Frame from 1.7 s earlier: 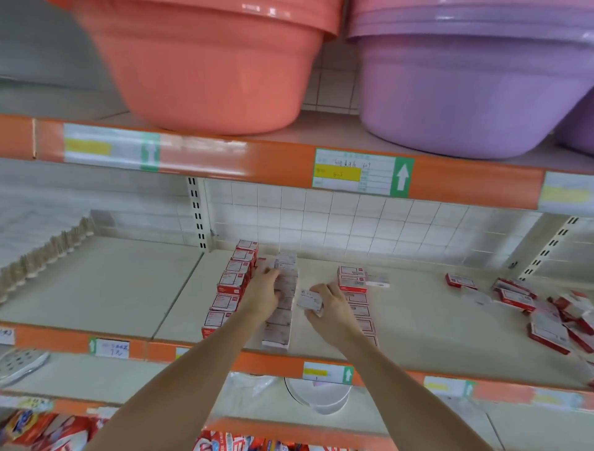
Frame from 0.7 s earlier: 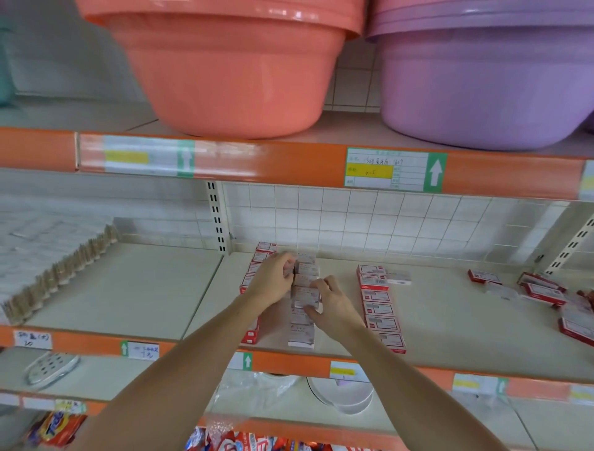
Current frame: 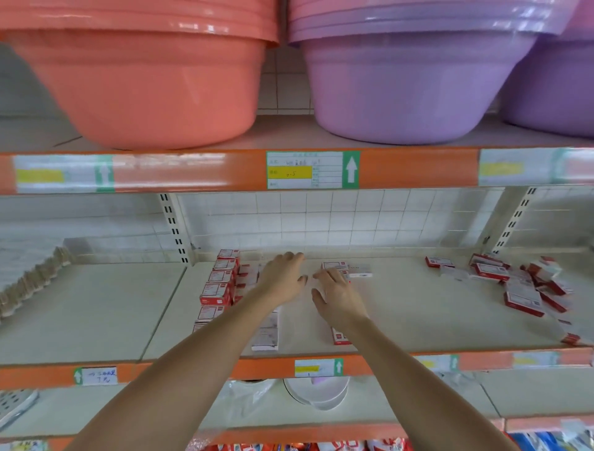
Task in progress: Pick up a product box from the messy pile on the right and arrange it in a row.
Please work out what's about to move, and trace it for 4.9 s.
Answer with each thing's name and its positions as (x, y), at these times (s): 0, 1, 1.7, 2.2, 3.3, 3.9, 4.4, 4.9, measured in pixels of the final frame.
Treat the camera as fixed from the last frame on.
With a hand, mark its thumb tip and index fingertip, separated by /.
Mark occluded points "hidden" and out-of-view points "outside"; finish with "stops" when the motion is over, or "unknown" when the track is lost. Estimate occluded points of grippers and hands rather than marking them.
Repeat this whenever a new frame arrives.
flat red and white staple box: hidden hidden hidden (536, 275) (543, 280) (432, 284) (418, 300) (421, 305)
small white box with red end: hidden hidden hidden (544, 281) (512, 280) (410, 287) (396, 304) (398, 306)
left hand: (305, 274)/(303, 255) (517, 305)/(505, 287) (525, 284)/(515, 268) (559, 296)/(542, 284) (525, 293)/(512, 273) (422, 298)/(405, 282) (398, 313)/(393, 296) (394, 316)/(393, 302)
right hand: (315, 290)/(315, 275) (560, 334)/(552, 306) (539, 293)/(542, 281) (549, 272)/(547, 265) (533, 285)/(548, 269) (427, 297)/(432, 274) (412, 310)/(413, 286) (414, 316)/(420, 299)

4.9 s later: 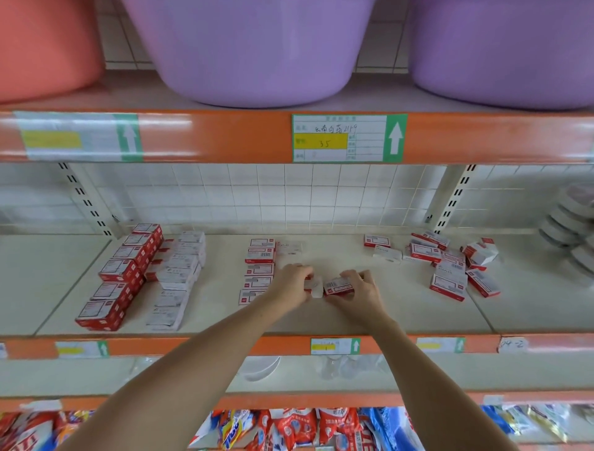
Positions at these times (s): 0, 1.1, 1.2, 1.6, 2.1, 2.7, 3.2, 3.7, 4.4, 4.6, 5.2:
flat red and white staple box: (338, 286) (336, 294) (335, 293) (333, 294) (334, 292) (260, 271) (257, 276) (257, 272) (249, 267) stops
small white box with red end: (314, 286) (314, 291) (315, 291) (315, 292) (314, 292) (245, 274) (232, 282) (232, 278) (232, 284) (232, 283) (227, 287)
left hand: (308, 297)/(310, 282) (309, 296)/(310, 281) (310, 295)/(309, 281) (312, 295)/(308, 282) (306, 292)/(307, 281) (242, 280)/(242, 267) (226, 286)/(226, 270) (228, 282)/(227, 266) (220, 288)/(226, 274) (220, 289)/(226, 275) (232, 286)/(236, 268)
right hand: (327, 298)/(340, 279) (352, 293)/(331, 279) (340, 305)/(331, 279) (322, 309)/(331, 283) (322, 306)/(327, 275) (264, 272)/(266, 264) (270, 281)/(267, 268) (273, 278)/(268, 269) (265, 273)/(263, 270) (262, 273)/(257, 260) (271, 255)/(272, 249)

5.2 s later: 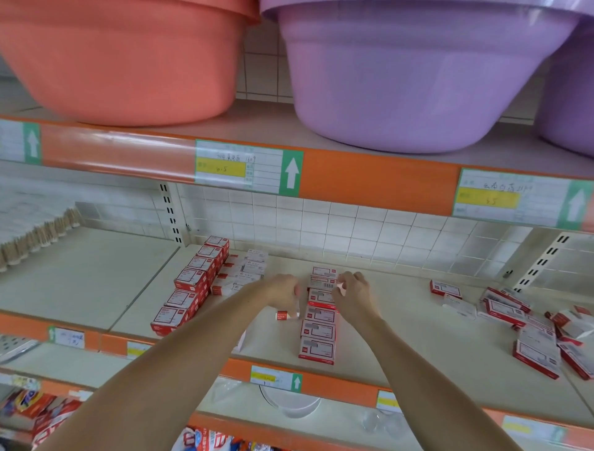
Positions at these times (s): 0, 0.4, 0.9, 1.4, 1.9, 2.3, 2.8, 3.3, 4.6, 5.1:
flat red and white staple box: (323, 283) (323, 283) (323, 283) (323, 283) (323, 283) (323, 283) (318, 283) (322, 271) (329, 282) (333, 275)
left hand: (295, 314)/(298, 294) (300, 306)/(300, 293) (300, 298)/(299, 292) (302, 286)/(301, 277) (298, 285)/(301, 276) (302, 283)/(304, 283) (300, 285)/(299, 294) (294, 281)/(301, 273) (301, 285)/(303, 279) (302, 285)/(303, 281)
right hand: (336, 288)/(337, 281) (323, 286)/(329, 279) (318, 292)/(336, 278) (334, 278)/(334, 267) (330, 272)/(329, 261) (331, 273)/(342, 273) (331, 281)/(335, 281) (334, 266)/(332, 260) (340, 280)/(343, 289) (335, 265)/(339, 269)

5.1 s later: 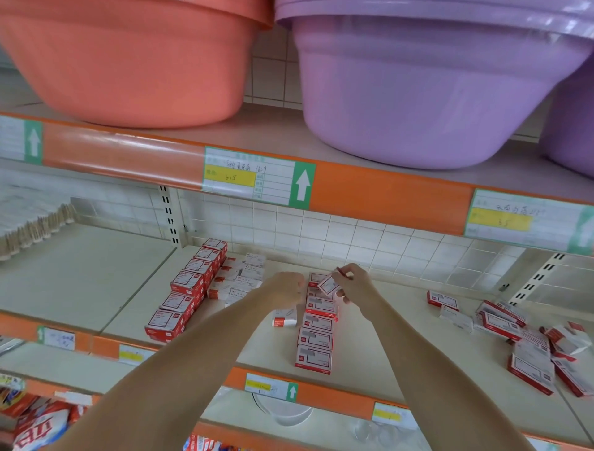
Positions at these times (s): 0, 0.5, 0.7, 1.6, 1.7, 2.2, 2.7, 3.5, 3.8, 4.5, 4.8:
small white box with red end: (285, 318) (285, 318) (285, 318) (285, 318) (285, 318) (285, 316) (270, 299) (247, 308) (244, 312) (248, 317) (233, 321)
flat red and white staple box: (331, 283) (325, 290) (320, 288) (319, 292) (319, 292) hidden hidden (324, 292) stops
left hand: (300, 292)/(301, 288) (300, 292)/(300, 288) (294, 292)/(297, 290) (292, 295)/(295, 289) (291, 296)/(295, 289) (283, 290)/(287, 282) (257, 302)/(259, 289) (233, 315)/(220, 303) (235, 331)/(221, 305) (228, 334)/(228, 309) (219, 321)/(227, 300)
right hand: (334, 273)/(337, 277) (325, 284)/(317, 277) (320, 283)/(313, 278) (304, 310)/(319, 292) (306, 309)/(320, 292) (288, 317)/(292, 297) (260, 311)/(268, 292) (247, 314)/(240, 303) (246, 319)/(242, 308) (243, 322)/(237, 307) (241, 333)/(227, 307)

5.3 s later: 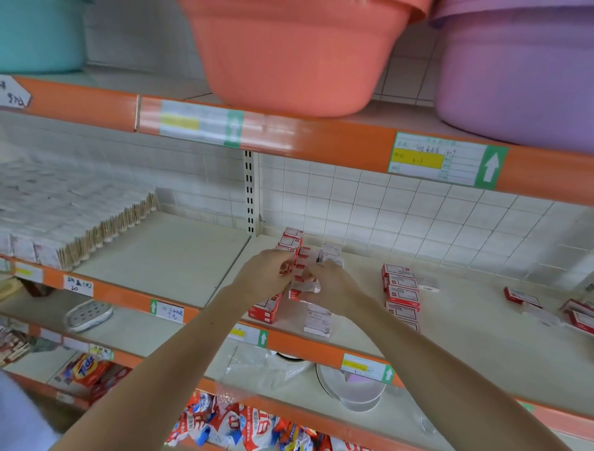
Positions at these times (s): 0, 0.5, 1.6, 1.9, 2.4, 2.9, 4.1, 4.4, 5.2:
small white box with red end: hidden hidden hidden hidden hidden hidden outside outside (568, 327)
left hand: (291, 274)/(294, 268) (284, 271)/(284, 268) (413, 293)/(415, 273) (486, 316)/(483, 294) (570, 334)/(558, 315) outside outside outside (571, 347)/(558, 327)
right hand: (297, 294)/(304, 278) (296, 289)/(296, 272) (422, 303)/(431, 285) (503, 333)/(514, 316) outside outside outside outside outside

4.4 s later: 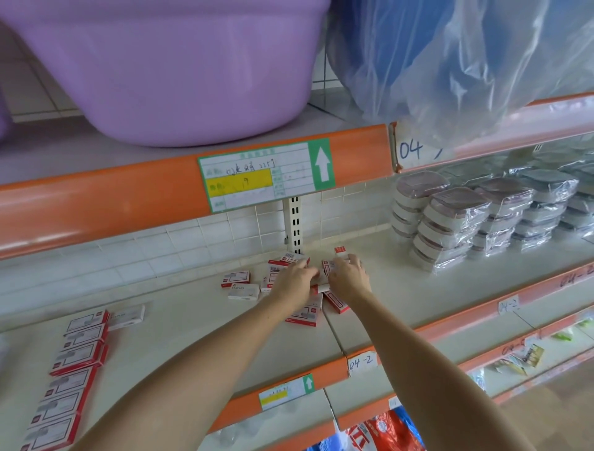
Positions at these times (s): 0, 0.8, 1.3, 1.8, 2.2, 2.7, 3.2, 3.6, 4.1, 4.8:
small white box with red end: (318, 279) (242, 302) (202, 334) (204, 336) (203, 338) (202, 338) (189, 340) (102, 350) outside outside
small white box with red end: (336, 268) (271, 293) (232, 325) (235, 328) (236, 327) (240, 327) (227, 322) (141, 332) outside outside
left hand: (310, 284)/(318, 271) (245, 321)/(238, 305) (209, 343)/(199, 327) (216, 345)/(200, 326) (199, 352)/(201, 325) (210, 345)/(200, 328) (198, 346)/(189, 324) (109, 363)/(98, 335) outside outside
right hand: (336, 273)/(334, 265) (279, 304)/(268, 285) (231, 347)/(234, 329) (224, 345)/(236, 311) (226, 342)/(231, 312) (227, 339)/(237, 314) (212, 341)/(219, 316) (126, 355)/(130, 327) outside outside

